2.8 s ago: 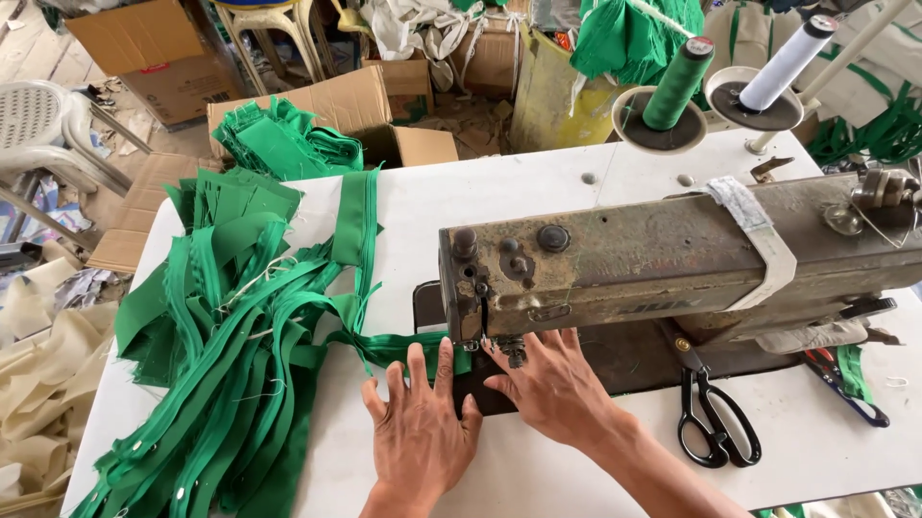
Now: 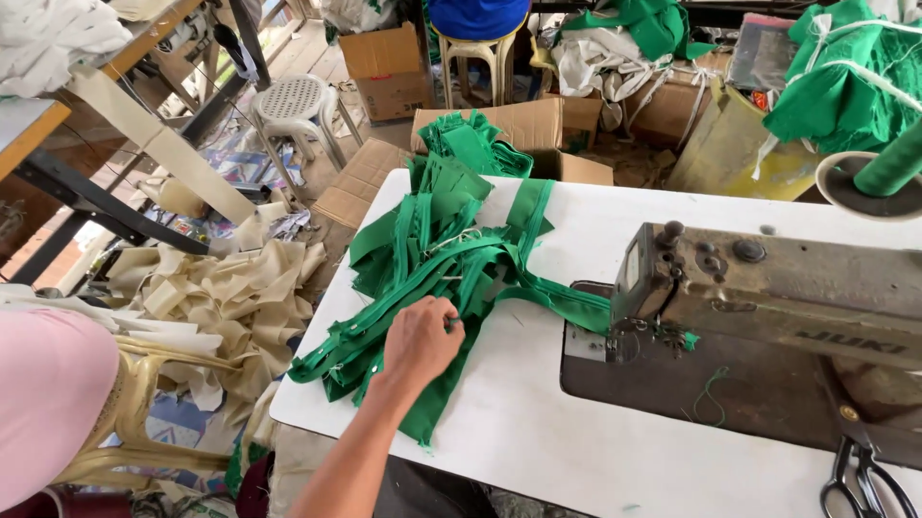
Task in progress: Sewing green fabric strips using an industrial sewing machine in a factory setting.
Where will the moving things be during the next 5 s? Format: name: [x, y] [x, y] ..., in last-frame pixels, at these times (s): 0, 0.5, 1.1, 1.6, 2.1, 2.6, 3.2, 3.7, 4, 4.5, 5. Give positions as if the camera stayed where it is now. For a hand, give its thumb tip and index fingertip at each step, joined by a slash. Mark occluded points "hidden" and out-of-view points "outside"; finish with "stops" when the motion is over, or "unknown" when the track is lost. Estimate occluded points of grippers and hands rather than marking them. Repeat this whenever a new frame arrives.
green fabric strip with zipper: [432, 353] [524, 412] outside outside outside [609, 513] outside outside [625, 503] [650, 504] outside
left hand: [460, 328]/[450, 324] [475, 363]/[475, 369] outside [653, 517]/[669, 517] [622, 476]/outside [596, 472]/[577, 495] [616, 477]/[608, 464] [625, 493]/[603, 494] [631, 474]/[625, 496] outside outside/[556, 505]

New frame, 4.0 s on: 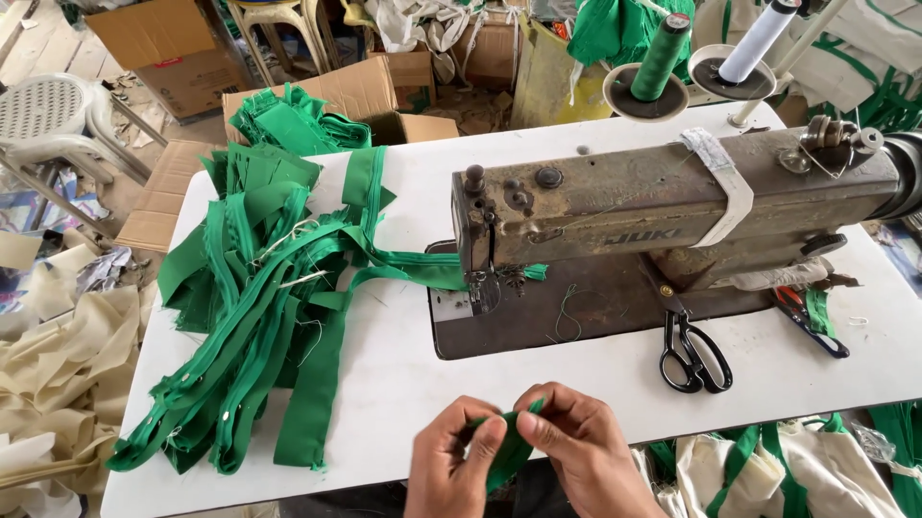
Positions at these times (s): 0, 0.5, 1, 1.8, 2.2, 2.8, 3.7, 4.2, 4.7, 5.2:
green fabric strip with zipper: [507, 446] [535, 433] [534, 461] [542, 431] [528, 408] [549, 319] [553, 314] [560, 310] [560, 311] [558, 303]
left hand: [502, 420]/[506, 439] [499, 478]/[507, 483] [433, 510]/[461, 466] [449, 451]/[438, 397] [471, 352]/[464, 334] [477, 337]/[474, 319] [459, 340]/[461, 337] [477, 321]/[468, 335] [487, 321]/[466, 335] [480, 332]/[477, 340]
right hand: [522, 414]/[518, 421] [592, 398]/[587, 367] [620, 431]/[618, 386] [651, 422]/[644, 378] [602, 472]/[614, 440] [487, 382]/[480, 319] [492, 352]/[480, 322] [482, 330]/[477, 316] [483, 324]/[490, 328] [492, 335]/[506, 337]

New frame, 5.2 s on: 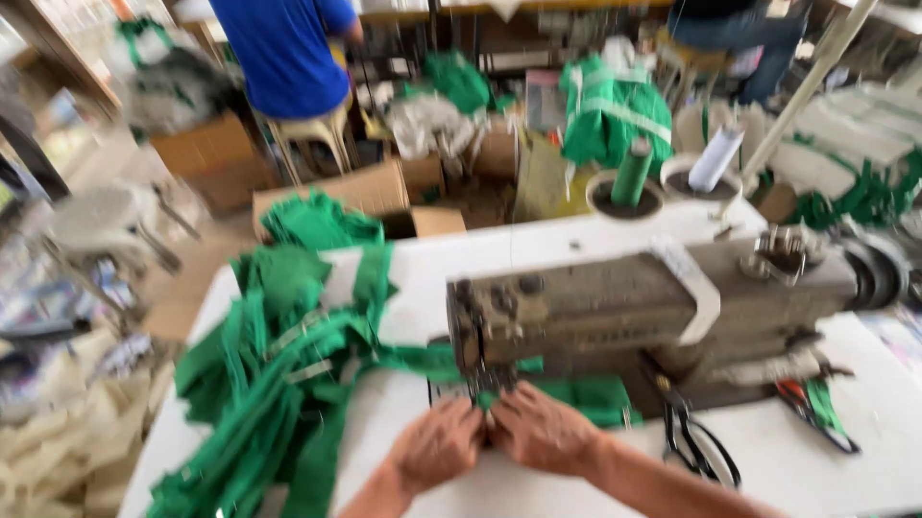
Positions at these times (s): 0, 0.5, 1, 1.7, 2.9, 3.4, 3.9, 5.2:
green fabric strip with zipper: [555, 399] [544, 406] [542, 403] [543, 404] [543, 396] [538, 396] [521, 400] [527, 400]
left hand: [478, 429]/[476, 436] [476, 476]/[483, 423] [470, 480]/[480, 418] [485, 407]/[483, 407] [482, 470]/[480, 421] [471, 454]/[475, 413] [473, 454]/[474, 411] [469, 446]/[475, 408]
right hand: [490, 432]/[504, 434] [504, 470]/[491, 421] [500, 475]/[485, 417] [497, 481]/[486, 414] [491, 479]/[483, 413] [484, 470]/[482, 404] [518, 473]/[512, 399] [736, 428]/[773, 379]

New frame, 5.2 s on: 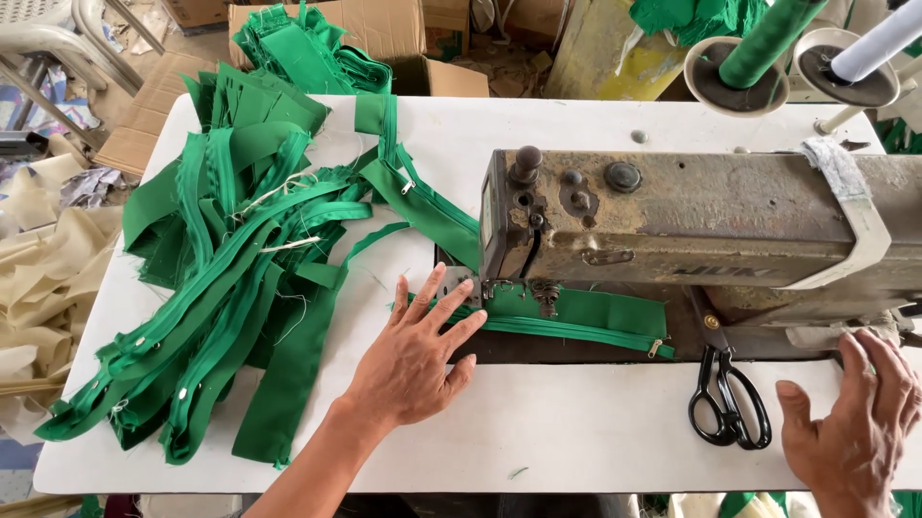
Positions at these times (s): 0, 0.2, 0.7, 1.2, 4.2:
left hand: [470, 357]/[482, 315] [467, 358]/[481, 318] [478, 376]/[479, 322] [484, 378]/[479, 319] [484, 348]/[478, 301]
right hand: [789, 386]/[851, 340] [608, 405]/[633, 347] [486, 392]/[497, 316] [485, 390]/[496, 317] [773, 447]/[770, 412]

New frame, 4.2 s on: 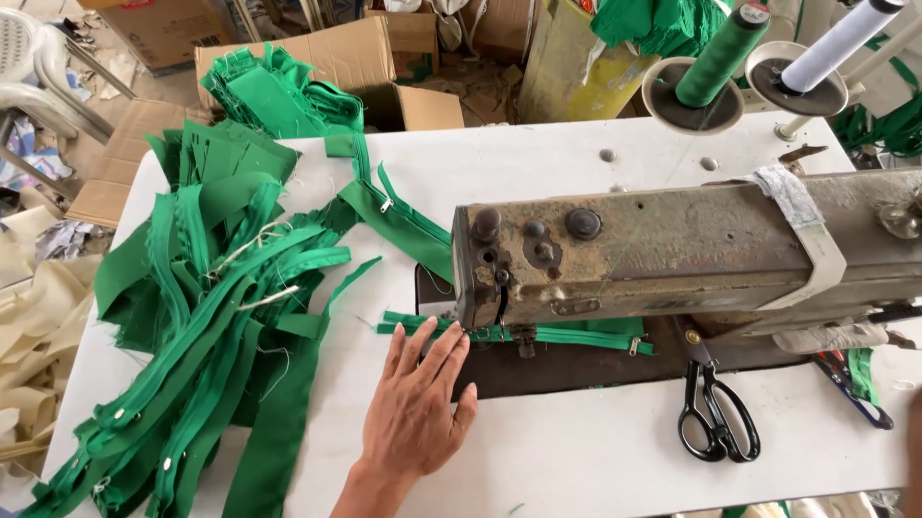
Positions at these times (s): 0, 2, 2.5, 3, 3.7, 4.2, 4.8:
green fabric strip with zipper: [533, 332] hidden hidden [524, 426] [509, 438] [492, 418] [474, 399]

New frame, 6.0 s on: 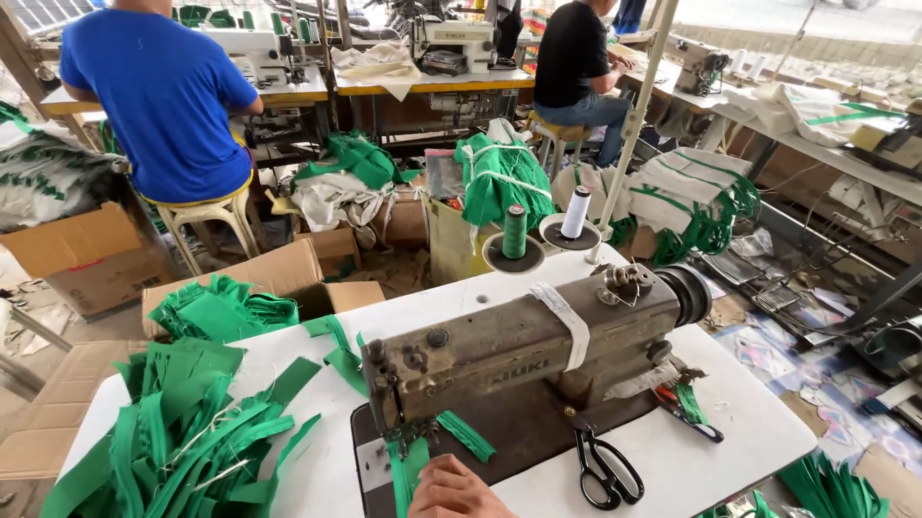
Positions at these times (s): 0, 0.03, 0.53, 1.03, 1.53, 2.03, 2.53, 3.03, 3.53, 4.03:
green fabric strip with zipper: [408, 468] [406, 468] [411, 482] [400, 492] [420, 512] [428, 509] [420, 502] [413, 484] [412, 465] [409, 452]
right hand: [415, 464]/[456, 490] [419, 454]/[466, 482] outside/[395, 492] outside outside outside outside outside outside [427, 514]/[419, 515]

